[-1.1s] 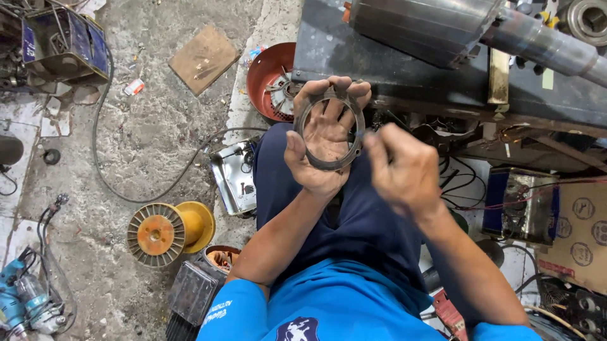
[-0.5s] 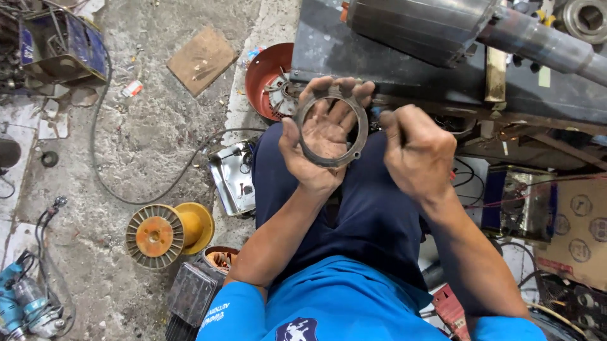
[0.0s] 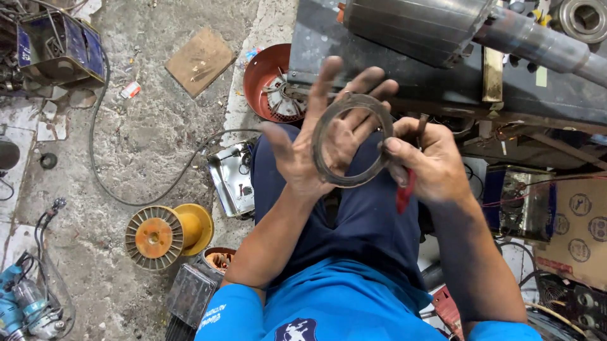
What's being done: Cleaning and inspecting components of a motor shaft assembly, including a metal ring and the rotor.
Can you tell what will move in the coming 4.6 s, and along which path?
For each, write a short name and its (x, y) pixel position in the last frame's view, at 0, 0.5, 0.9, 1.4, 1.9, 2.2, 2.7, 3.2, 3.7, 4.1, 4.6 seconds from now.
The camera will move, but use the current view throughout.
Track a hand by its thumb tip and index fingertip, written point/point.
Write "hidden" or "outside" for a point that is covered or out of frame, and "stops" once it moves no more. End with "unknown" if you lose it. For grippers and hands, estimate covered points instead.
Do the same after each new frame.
metal ring with bolt lugs: (351, 140) (336, 124) (335, 122) (330, 121) (328, 121) (331, 125) (328, 123) (326, 124) (321, 128) (350, 145) (337, 135)
red-handled scraping tool: (410, 172) (393, 128) (387, 132) (382, 151) (381, 152) (382, 157) (379, 158) (381, 152) (377, 143) (410, 175) (392, 138)
left hand: (266, 130)/(339, 67) (279, 125)/(344, 72) (290, 123)/(340, 77) (284, 125)/(326, 77) (282, 128)/(321, 77) (284, 128)/(326, 80) (283, 128)/(323, 78) (287, 134)/(315, 81) (282, 147)/(303, 86) (273, 162)/(331, 81) (290, 127)/(341, 82)
right hand: (386, 141)/(385, 148) (396, 120)/(392, 137) (376, 128)/(383, 145) (367, 138)/(374, 152) (366, 140)/(373, 157) (369, 139)/(377, 155) (365, 141)/(372, 158) (361, 142)/(367, 157) (366, 148)/(362, 162) (379, 150)/(384, 161) (387, 134)/(386, 143)

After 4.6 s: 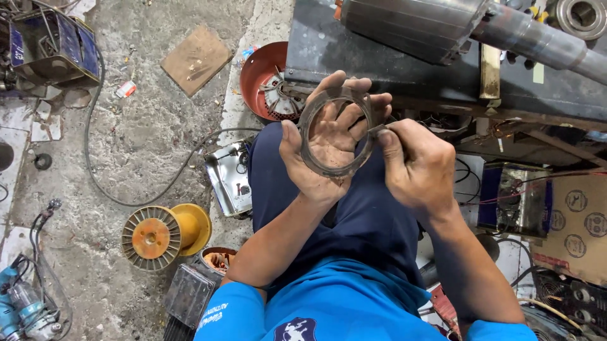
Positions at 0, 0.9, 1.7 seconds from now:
metal ring with bolt lugs: (336, 132) (325, 125) (320, 125)
red-handled scraping tool: (391, 134) (379, 148) (377, 152)
left hand: (289, 124)/(340, 78) (276, 129)/(322, 78) (270, 129)/(315, 78)
right hand: (387, 131)/(385, 140) (366, 143)/(369, 155) (365, 138)/(371, 154)

